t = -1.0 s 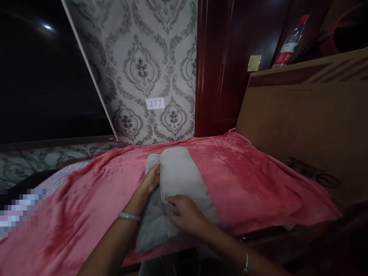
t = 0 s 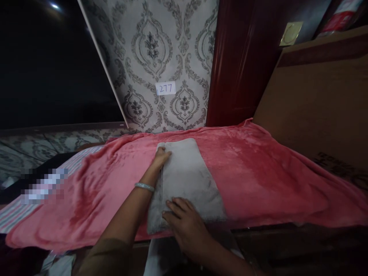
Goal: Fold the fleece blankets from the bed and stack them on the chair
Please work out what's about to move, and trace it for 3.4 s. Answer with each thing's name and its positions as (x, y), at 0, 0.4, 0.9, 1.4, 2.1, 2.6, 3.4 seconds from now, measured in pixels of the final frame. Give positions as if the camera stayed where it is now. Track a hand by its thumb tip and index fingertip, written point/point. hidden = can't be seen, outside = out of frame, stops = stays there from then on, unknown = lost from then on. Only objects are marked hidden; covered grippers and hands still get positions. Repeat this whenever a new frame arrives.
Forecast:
grey fleece blanket: (185, 182) (186, 182) (180, 185) (181, 183) (181, 176) (180, 183) (182, 184)
left hand: (169, 154)/(166, 150) (168, 149)/(167, 149) (165, 148)/(164, 143) (199, 159)/(196, 149) (190, 151)/(188, 142) (176, 187)/(183, 177) (155, 222)/(171, 205)
right hand: (171, 225)/(160, 217) (169, 225)/(160, 216) (190, 187)/(186, 173) (182, 207)/(177, 185) (182, 208)/(176, 186) (186, 202)/(179, 189) (228, 217)/(207, 194)

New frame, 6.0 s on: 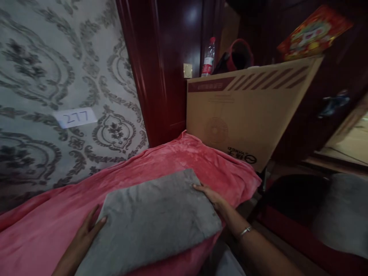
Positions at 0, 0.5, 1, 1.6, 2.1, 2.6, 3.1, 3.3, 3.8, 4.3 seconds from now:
grey fleece blanket: (156, 220) (171, 206) (305, 184) outside outside outside outside outside outside outside
right hand: (194, 188)/(189, 182) (197, 186)/(192, 173) outside unknown

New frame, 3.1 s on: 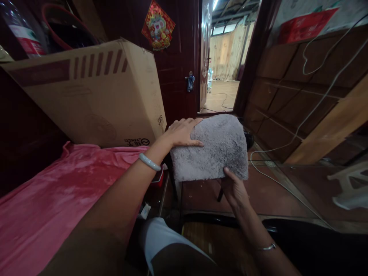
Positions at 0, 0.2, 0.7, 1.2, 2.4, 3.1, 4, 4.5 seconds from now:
grey fleece blanket: (210, 148) (208, 147) (207, 153) (203, 144) (204, 149) (211, 156) hidden hidden
left hand: (204, 145)/(203, 119) (202, 148)/(202, 120) (201, 149)/(199, 118) (191, 151)/(187, 124) (180, 156)/(181, 129) (152, 191)/(149, 167) outside outside
right hand: (224, 167)/(226, 159) (222, 173)/(225, 171) (205, 144)/(208, 115) (211, 146)/(204, 121) (223, 150)/(219, 121) (173, 221)/(148, 220) outside (63, 223)/(68, 210)

